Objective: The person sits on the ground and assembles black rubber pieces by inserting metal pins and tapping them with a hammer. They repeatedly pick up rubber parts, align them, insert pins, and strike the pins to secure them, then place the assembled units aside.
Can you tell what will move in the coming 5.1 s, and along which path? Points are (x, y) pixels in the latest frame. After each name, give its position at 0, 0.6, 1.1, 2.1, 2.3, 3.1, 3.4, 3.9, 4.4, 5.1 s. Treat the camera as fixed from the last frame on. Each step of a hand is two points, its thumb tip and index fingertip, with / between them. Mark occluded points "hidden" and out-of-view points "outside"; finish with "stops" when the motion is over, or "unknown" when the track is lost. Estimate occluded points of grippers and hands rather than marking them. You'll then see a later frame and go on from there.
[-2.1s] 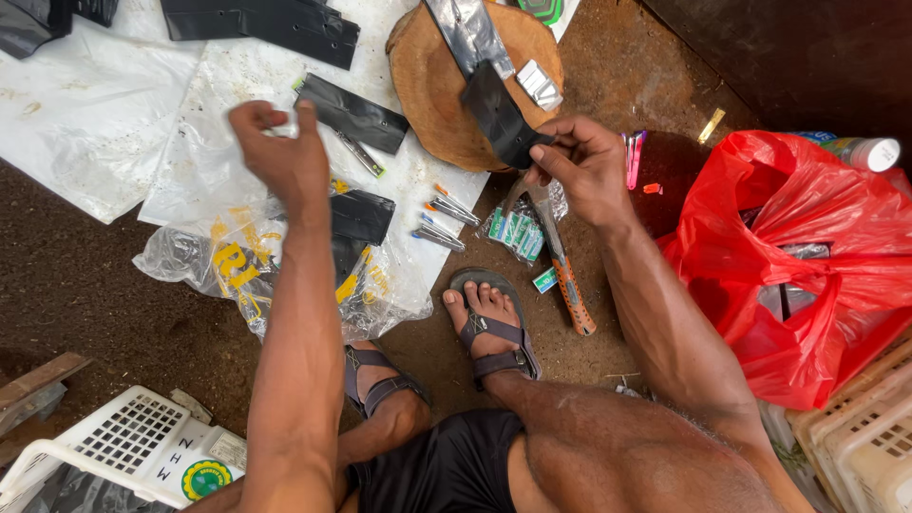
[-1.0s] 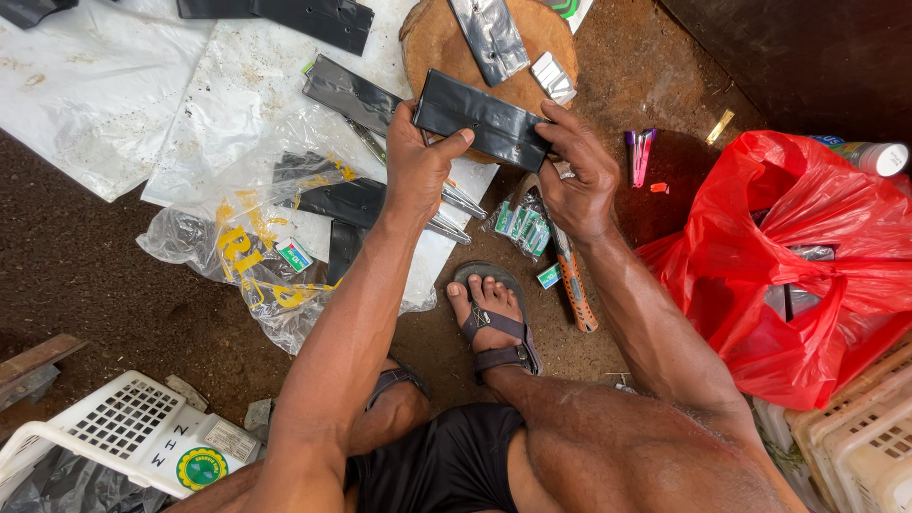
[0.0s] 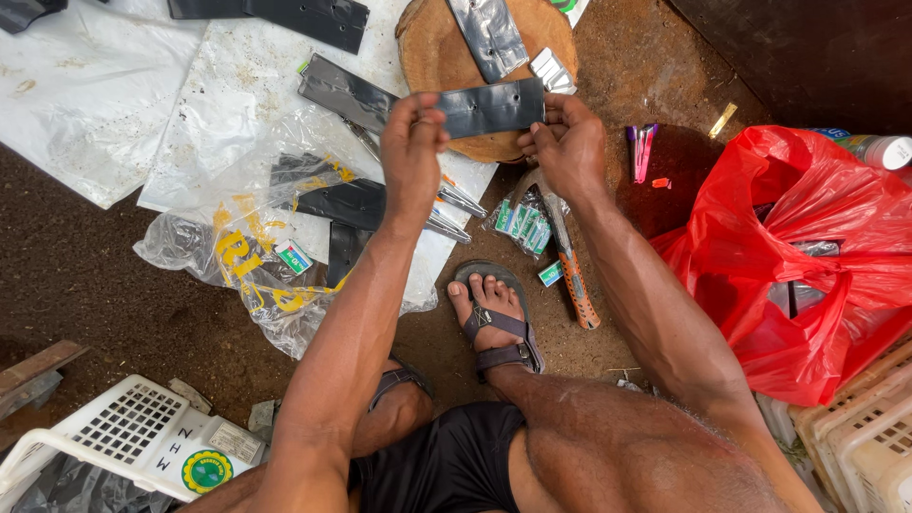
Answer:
claw hammer with orange handle: (564, 252) (564, 252) (566, 246) (588, 225) (618, 202) (623, 234) (573, 202) (581, 180) (557, 168) (566, 166)
metal nail: hidden (496, 92) (495, 93) hidden hidden hidden hidden (469, 104) (457, 107) (435, 113)
flat black strip: (484, 110) (481, 103) (480, 105) (480, 108) (475, 110) (477, 115) (474, 114) (500, 158) (496, 179) (516, 143)
left hand: (432, 117)/(438, 96) (499, 94)/(502, 86) (497, 98)/(503, 89) (509, 118)/(512, 106) (504, 121)/(509, 109) (497, 125)/(511, 108) (489, 130)/(509, 111) (479, 115)/(496, 121) (484, 130)/(494, 148) (485, 161)/(448, 144)
right hand: (537, 126)/(542, 101) (571, 174)/(570, 167) (570, 192)/(570, 186) (572, 195)/(570, 189) (604, 197)/(603, 183) (568, 198)/(566, 167) (562, 187)/(560, 153) (549, 168)/(565, 150) (520, 166)/(551, 132) (537, 151)/(581, 128)

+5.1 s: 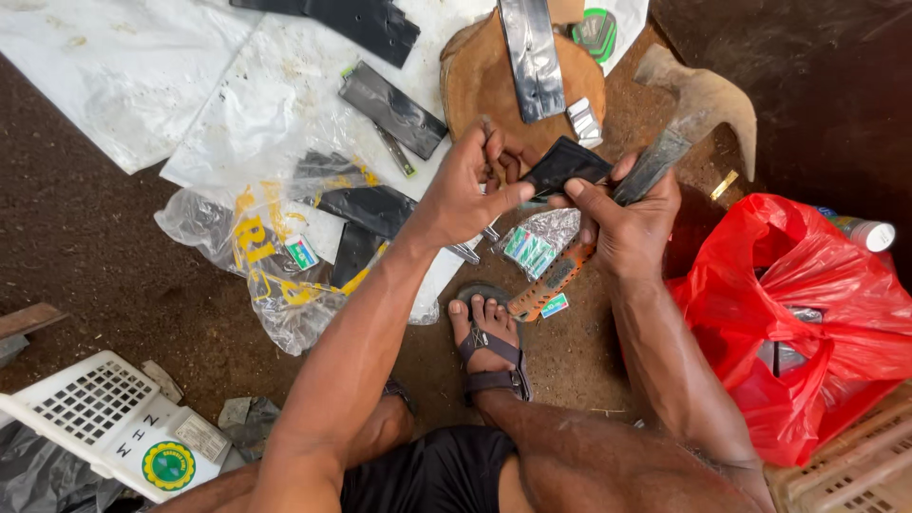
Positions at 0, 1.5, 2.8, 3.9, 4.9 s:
claw hammer with orange handle: (621, 197) (630, 183) (600, 152) (617, 166) (591, 164)
metal nail: (487, 131) (539, 36) hidden (475, 8) (495, 69)
flat black strip: (560, 171) outside stops
flat black strip: (532, 57) (525, 40) (521, 38) (489, 40) (513, 88)
left hand: (526, 183)/(494, 162) (548, 45)/(552, 36) (540, 67)/(556, 52) (476, 24)/(494, 22) (518, 83)/(525, 82)
right hand: (576, 181)/(621, 166) (601, 168)/(623, 162) (588, 134)/(600, 140) (597, 137)/(598, 156) (555, 152)/(569, 149)

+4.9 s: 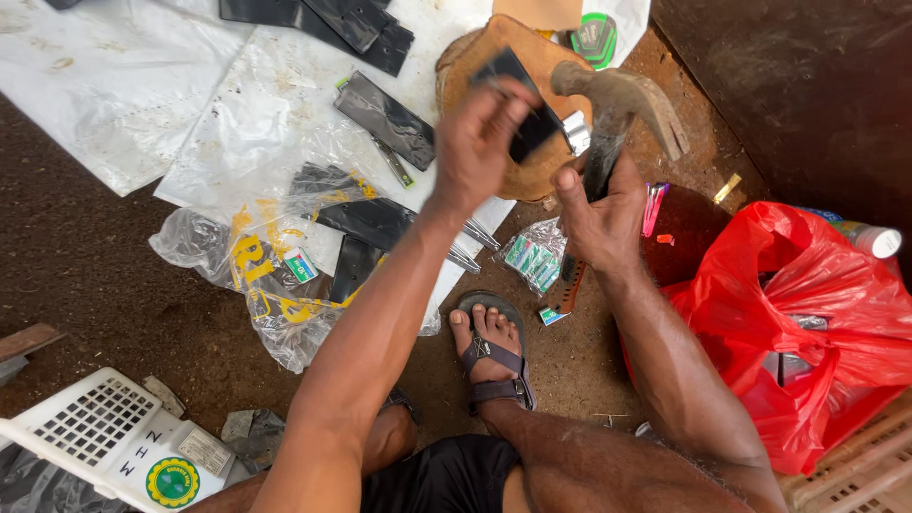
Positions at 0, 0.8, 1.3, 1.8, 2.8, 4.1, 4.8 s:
claw hammer with orange handle: (596, 182) (579, 184) (590, 193) (584, 201) (579, 203) (600, 197) (600, 199)
metal nail: (499, 90) (359, 83) (294, 80) (315, 86) (450, 141) (450, 75) (500, 69)
flat black strip: (516, 104) (513, 194) (361, 30) hidden hidden hidden hidden
flat black strip: (386, 120) (386, 120) (399, 121) (423, 110) (515, 149) (482, 94) (478, 92)
left hand: (522, 104)/(529, 101) (486, 187)/(493, 175) (361, 104)/(312, 103) (380, 95)/(345, 95) (509, 147)/(473, 150) (450, 90)/(457, 103) (510, 81)/(507, 72)
right hand: (559, 170)/(574, 167) (533, 186)/(556, 183) (547, 187)/(575, 186) (533, 198)/(560, 170) (542, 211)/(547, 178) (576, 182)/(577, 172) (577, 186)/(579, 177)

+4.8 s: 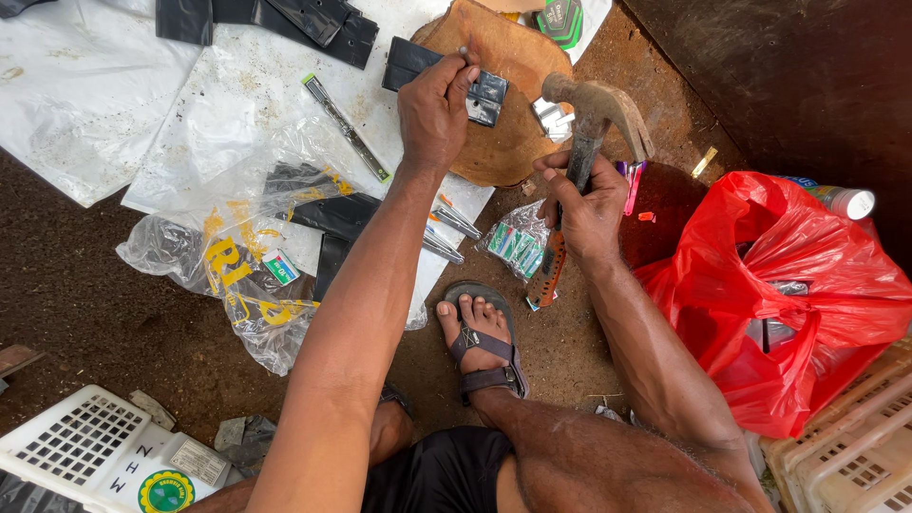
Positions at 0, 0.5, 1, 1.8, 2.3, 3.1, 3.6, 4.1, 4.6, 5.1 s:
claw hammer with orange handle: (574, 185) (570, 183) (663, 191) (548, 135) (592, 192) (548, 191) (520, 191) (487, 230) (486, 334) (499, 335)
metal nail: (465, 56) (480, 76) (491, 78) (456, 48) (434, 30) (474, 152) hidden hidden hidden hidden
flat black strip: (445, 81) (443, 82) (445, 81) (443, 82) (451, 66) (515, 201) (470, 194) hidden hidden hidden
stack of black strips: (332, 266) (332, 266) (332, 266) (332, 266) (332, 266) (332, 266) (332, 266) (332, 266) (340, 257) (306, 243)
left hand: (476, 68)/(473, 59) (478, 72)/(480, 69) (474, 83)/(481, 67) (484, 86)/(486, 75) (456, 43)/(463, 46) (474, 149)/(489, 160) (422, 164)/(441, 161) (216, 112)/(234, 108) (349, 291)/(304, 267) (325, 261)/(307, 244)
right hand: (550, 173)/(552, 164) (553, 162)/(544, 160) (617, 176)/(608, 157) (534, 132)/(553, 131) (584, 156)/(577, 182) (517, 180)/(540, 169) (486, 178)/(502, 171) (468, 222)/(470, 215) (465, 329)/(461, 301) (472, 336)/(473, 314)

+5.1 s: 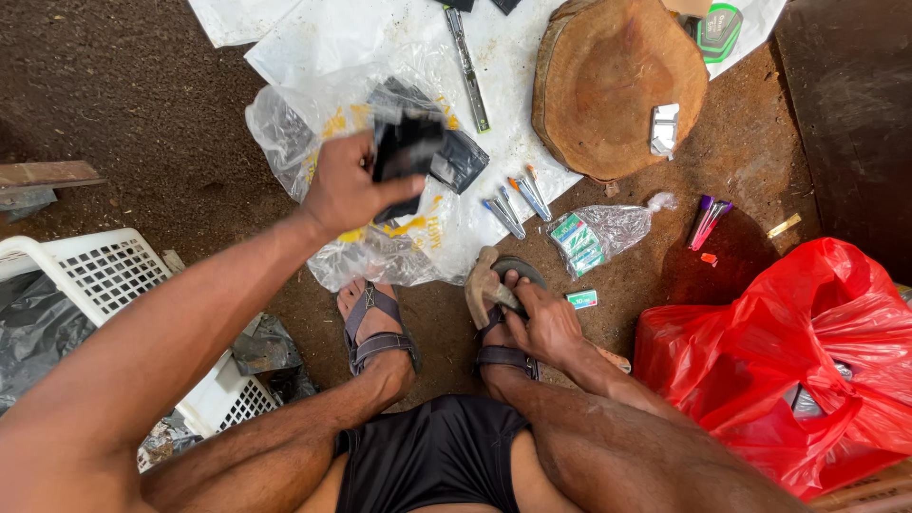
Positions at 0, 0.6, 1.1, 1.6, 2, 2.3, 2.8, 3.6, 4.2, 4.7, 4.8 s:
stack of black strips: (406, 164) (497, 94) (519, 112) (537, 141) (526, 126) (503, 126) (441, 203) (502, 46) stops
stack of black strips: (456, 160) (456, 160) (456, 160) (456, 160) (456, 160) (456, 160) (444, 139) (429, 152) (433, 166) (417, 194) (425, 188)
left hand: (417, 188)/(405, 166) (495, 87)/(499, 73) (538, 82)/(569, 104) (521, 150)/(533, 130) (445, 137)/(450, 138) (384, 110)/(383, 105) (407, 128)/(422, 97) (391, 199)/(406, 180) (408, 153)/(418, 141) (399, 156)/(404, 150) (406, 164)/(410, 159)
right hand: (508, 314)/(517, 294) (495, 322)/(515, 289) (523, 207)/(557, 184) (537, 193)/(559, 162) (536, 151)/(550, 136) (511, 144)/(524, 130) (466, 217)/(469, 205) (459, 228)/(471, 173) (470, 189)/(467, 154) (457, 231)/(460, 205) (469, 223)/(472, 186)

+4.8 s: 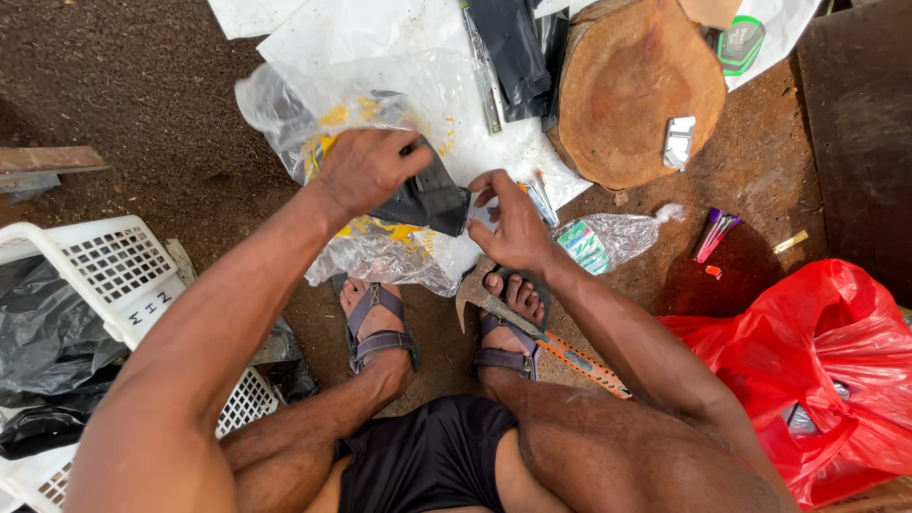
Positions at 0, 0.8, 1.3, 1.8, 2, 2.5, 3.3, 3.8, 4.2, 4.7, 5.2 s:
claw hammer with orange handle: (539, 333) (539, 333) (539, 333) (539, 333) (539, 333) (539, 333) (539, 333) (540, 335) (548, 334) (554, 316) (565, 317)
metal nail: (419, 146) (453, 170) (478, 188) hidden hidden hidden hidden hidden hidden hidden hidden
stack of black strips: (430, 190) (556, 161) (581, 144) (573, 135) (572, 140) (545, 140) (504, 129) (494, 127) stops
flat black strip: hidden hidden hidden hidden hidden (613, 128) (627, 89) stops
clear plastic bag with yellow print: (349, 174) (371, 159) (371, 159) (371, 159) (371, 159) (371, 159) (371, 159) (371, 159) (338, 187) (335, 157) (335, 157)
left hand: (412, 165)/(416, 160) (505, 147)/(487, 134) (566, 121)/(598, 134) (537, 82)/(620, 87) (555, 81)/(616, 96) (555, 123)/(575, 108) (527, 138)/(534, 115) (470, 203)/(483, 183) (366, 226)/(361, 229) (463, 199)/(461, 193) (566, 145)/(565, 135)
right hand: (472, 226)/(476, 190) (578, 176)/(580, 167) (582, 192)/(618, 160) (625, 190)/(607, 171) (587, 185)/(594, 183) (635, 166)/(636, 165) (609, 205)/(608, 195) (515, 342)/(516, 295) (521, 339)/(517, 311) (520, 308)/(523, 295) (536, 306)/(533, 285)

